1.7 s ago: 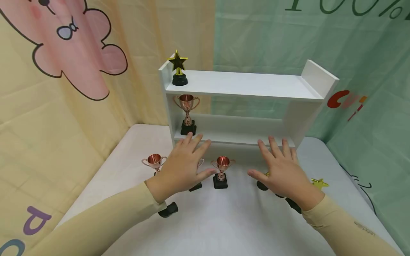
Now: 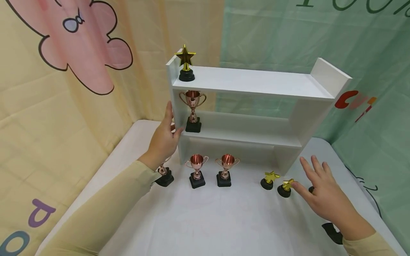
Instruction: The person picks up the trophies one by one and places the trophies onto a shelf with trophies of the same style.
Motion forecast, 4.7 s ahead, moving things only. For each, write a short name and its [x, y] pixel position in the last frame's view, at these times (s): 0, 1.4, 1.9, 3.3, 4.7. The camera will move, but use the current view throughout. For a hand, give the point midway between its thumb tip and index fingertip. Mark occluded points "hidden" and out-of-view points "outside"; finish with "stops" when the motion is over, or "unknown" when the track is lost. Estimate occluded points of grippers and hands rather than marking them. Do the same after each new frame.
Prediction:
right hand: [296, 172] [332, 179] [335, 188] [329, 186] [323, 185]

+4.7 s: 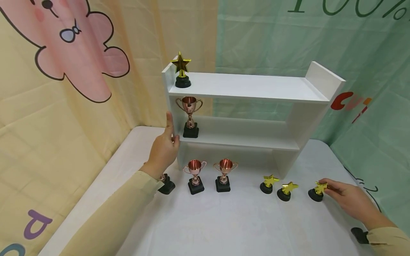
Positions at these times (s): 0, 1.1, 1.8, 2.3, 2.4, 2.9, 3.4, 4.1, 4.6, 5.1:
gold star trophy with black base: [318, 191] [322, 192] [327, 181] [316, 170] [314, 167] [297, 149] [277, 121] [247, 85] [224, 74] [212, 76]
right hand: [323, 187] [326, 186] [332, 177] [323, 163] [320, 160] [304, 139] [283, 107] [248, 71] [222, 60] [208, 61]

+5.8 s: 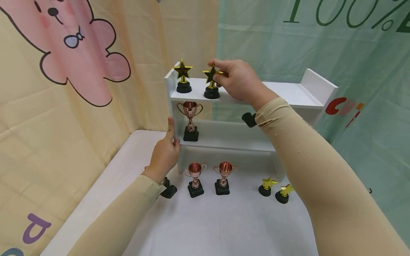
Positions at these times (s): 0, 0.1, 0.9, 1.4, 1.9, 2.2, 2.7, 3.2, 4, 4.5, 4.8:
right hand: [209, 70] [209, 70] [209, 69] [208, 65] [222, 59] [235, 73] [255, 114] [269, 151] [281, 179] [283, 187] [284, 189]

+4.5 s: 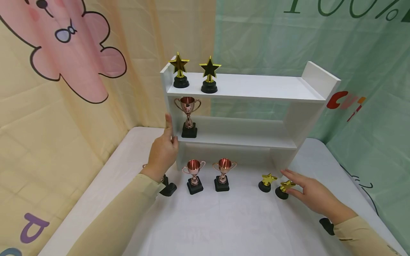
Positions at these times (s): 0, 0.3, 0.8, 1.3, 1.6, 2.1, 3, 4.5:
gold star trophy with black base: [284, 190] [284, 190] [283, 190] [283, 190] [283, 190] [284, 190] [284, 190] [289, 178]
right hand: [283, 183] [284, 185] [284, 185] [284, 185] [284, 185] [285, 185] [285, 184] [293, 170]

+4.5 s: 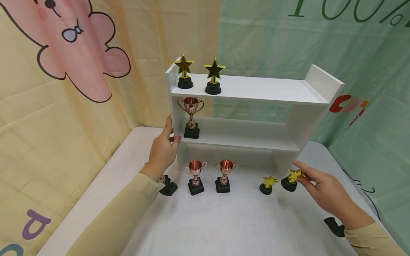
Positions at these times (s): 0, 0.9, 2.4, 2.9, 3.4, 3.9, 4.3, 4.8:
gold star trophy with black base: [291, 180] [291, 135] [260, 74] [251, 74] [245, 77] stops
right hand: [296, 173] [299, 124] [264, 59] [254, 58] [246, 63] [242, 64] stops

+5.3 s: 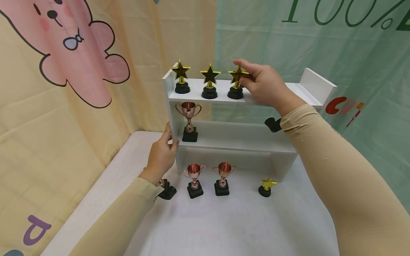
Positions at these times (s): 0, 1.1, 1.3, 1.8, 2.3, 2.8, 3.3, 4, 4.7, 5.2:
right hand: [235, 70] [234, 69] [233, 69] [233, 70] [236, 65] [245, 64] [257, 76] [267, 128] [267, 163] [266, 174]

